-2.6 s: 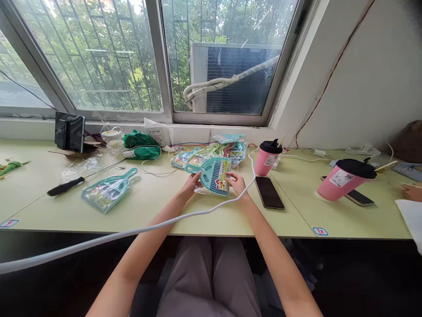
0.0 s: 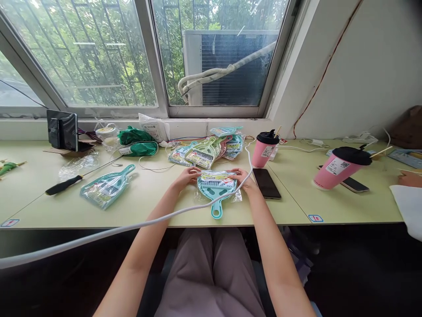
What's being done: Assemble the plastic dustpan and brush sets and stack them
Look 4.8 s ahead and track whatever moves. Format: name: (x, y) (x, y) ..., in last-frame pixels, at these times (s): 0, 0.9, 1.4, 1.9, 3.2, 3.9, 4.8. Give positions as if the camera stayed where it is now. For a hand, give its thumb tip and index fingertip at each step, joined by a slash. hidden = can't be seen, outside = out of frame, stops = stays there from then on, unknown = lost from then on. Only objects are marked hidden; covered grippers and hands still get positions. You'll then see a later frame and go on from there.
teal dustpan and brush set in clear bag: (216, 187) (217, 186) (217, 186) (219, 185) (210, 168) (208, 163) (218, 161)
left hand: (202, 174)/(201, 172) (203, 174)/(199, 173) (205, 177)/(199, 171) (202, 173)/(199, 169) (200, 170)/(202, 167) (196, 166)/(197, 161) (203, 167)/(203, 159)
right hand: (228, 176)/(232, 172) (227, 172)/(228, 171) (228, 171)/(232, 165) (233, 168)/(233, 166) (245, 160)/(229, 157) (216, 144)/(212, 144) (241, 144)/(230, 147)

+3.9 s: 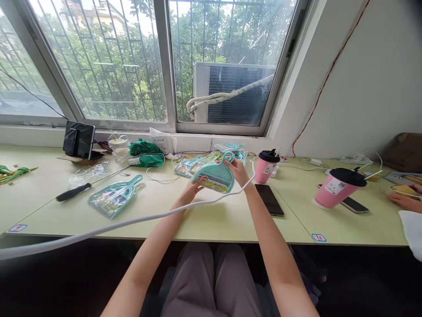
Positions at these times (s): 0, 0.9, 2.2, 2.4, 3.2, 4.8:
teal dustpan and brush set in clear bag: (215, 176) (225, 175) (128, 188) (118, 190) (122, 183) (125, 183)
light green dustpan: (212, 166) (212, 166) (212, 166) (212, 166) (212, 166) (210, 175)
small green brush with gray bristles: hidden hidden (212, 166) (212, 166) (212, 166) (210, 175)
colorful paper label card: hidden hidden (206, 172) (206, 172) (206, 172) (205, 182)
clear plastic bag: hidden hidden (210, 168) (210, 168) (210, 168) (207, 178)
right hand: (223, 160)/(219, 159) (246, 160)/(235, 163) (228, 186)/(223, 187) (228, 187)/(222, 187) (224, 193)/(218, 194) (218, 178)/(221, 173)

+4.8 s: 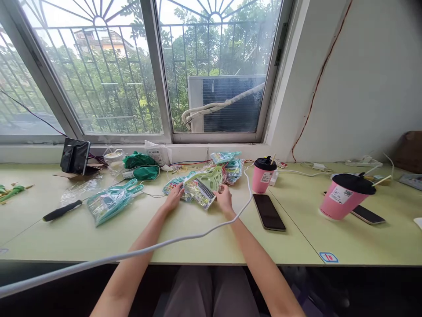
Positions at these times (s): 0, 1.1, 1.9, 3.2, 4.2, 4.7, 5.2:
light green dustpan: (203, 188) (200, 210) (194, 209) (194, 210) (189, 200) (183, 196) (190, 196)
small green brush with gray bristles: (204, 187) (202, 208) (197, 206) (195, 207) (190, 197) (183, 194) (192, 194)
colorful paper label card: (199, 195) (204, 220) (199, 217) (200, 219) (195, 206) (187, 202) (197, 202)
clear plastic bag: (202, 190) (201, 213) (196, 211) (197, 211) (191, 201) (184, 197) (193, 197)
left hand: (184, 188)/(184, 183) (195, 194)/(190, 183) (187, 191)/(187, 184) (188, 190)/(187, 184) (176, 187)/(174, 182) (165, 184)/(161, 178) (174, 182)/(171, 175)
right hand: (213, 190)/(217, 185) (209, 221)/(209, 218) (208, 216)/(207, 220) (200, 227)/(195, 227) (212, 215)/(207, 218) (209, 215)/(200, 211) (209, 203)/(207, 207)

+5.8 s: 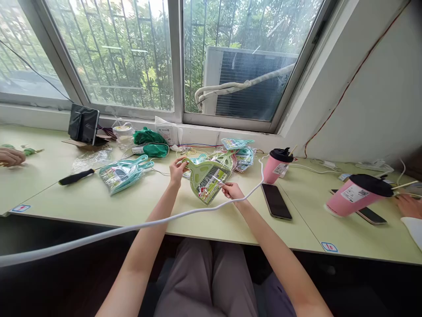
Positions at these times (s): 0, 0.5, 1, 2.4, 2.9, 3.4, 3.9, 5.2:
light green dustpan: (207, 178) (216, 178) (236, 184) (208, 194) (210, 195) (199, 188) (190, 193) (191, 194)
small green brush with gray bristles: (207, 177) (216, 176) (235, 181) (206, 191) (206, 191) (223, 196) (241, 202) (241, 202)
colorful paper label card: (212, 186) (220, 184) (241, 189) (253, 199) stops
clear plastic bag: (207, 180) (209, 178) (169, 159) stops
left hand: (188, 160)/(186, 157) (201, 178)/(198, 180) (167, 162)/(160, 163) (210, 177)/(208, 179) (208, 174)/(208, 177) (197, 174)/(194, 174) (189, 168)/(189, 168) (191, 170)/(191, 171)
right hand: (216, 184)/(221, 188) (226, 182)/(228, 186) (247, 190)/(251, 194) (214, 181)/(216, 184) (215, 177)/(214, 181) unknown

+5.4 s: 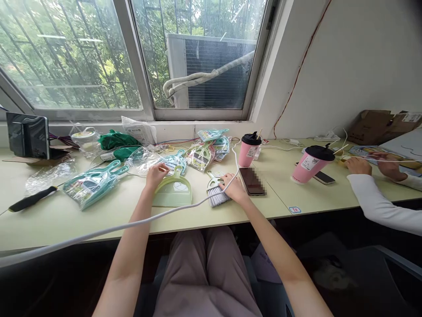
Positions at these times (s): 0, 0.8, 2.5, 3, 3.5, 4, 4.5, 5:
light green dustpan: (172, 191) (175, 189) (190, 184) (190, 185) (186, 175) (187, 167) (185, 164) (190, 164)
small green brush with gray bristles: (218, 191) (219, 189) (190, 183) (189, 184) (186, 174) (185, 167) (183, 164) (189, 163)
colorful paper label card: (229, 184) (229, 184) (229, 184) (229, 184) (224, 180) (228, 190) (190, 165) (191, 167)
left hand: (169, 169)/(168, 171) (174, 175)/(172, 175) (187, 170)/(186, 169) (187, 173)/(184, 172) (178, 166)/(176, 167) (175, 166)/(176, 166) (173, 165)/(172, 162) (180, 166)/(179, 164)
right hand: (221, 182)/(221, 180) (221, 178)/(221, 178) (192, 170)/(194, 167) (192, 172)/(195, 170) (222, 178)/(222, 175) (230, 194)/(227, 184) (191, 166)/(195, 170) (189, 170)/(193, 168)

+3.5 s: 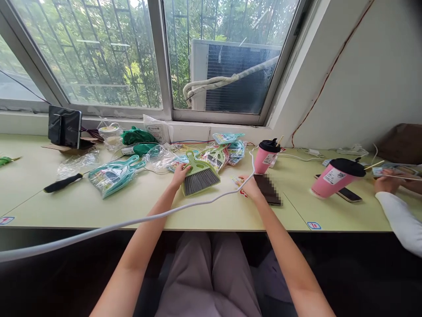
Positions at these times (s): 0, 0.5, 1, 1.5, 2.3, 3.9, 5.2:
light green dustpan: (199, 176) (200, 168) (199, 164) (205, 165) (213, 161) hidden (206, 165)
small green brush with gray bristles: (199, 174) (199, 168) (198, 164) (203, 164) (213, 160) hidden (206, 163)
colorful paper label card: (240, 185) (243, 195) (210, 167) (207, 169) (218, 165) hidden (211, 170)
clear plastic bag: (160, 158) (160, 158) (160, 158) (160, 158) (174, 161) (185, 164) (188, 151)
left hand: (192, 166)/(190, 167) (190, 166)/(190, 166) (188, 164)/(187, 161) (195, 166)/(193, 164) (167, 170)/(177, 168) (177, 167)/(177, 162) (186, 163)/(191, 157)
right hand: (234, 183)/(235, 179) (242, 200)/(239, 189) (206, 167)/(209, 172) (203, 171)/(206, 169) (213, 167)/(215, 165) unknown

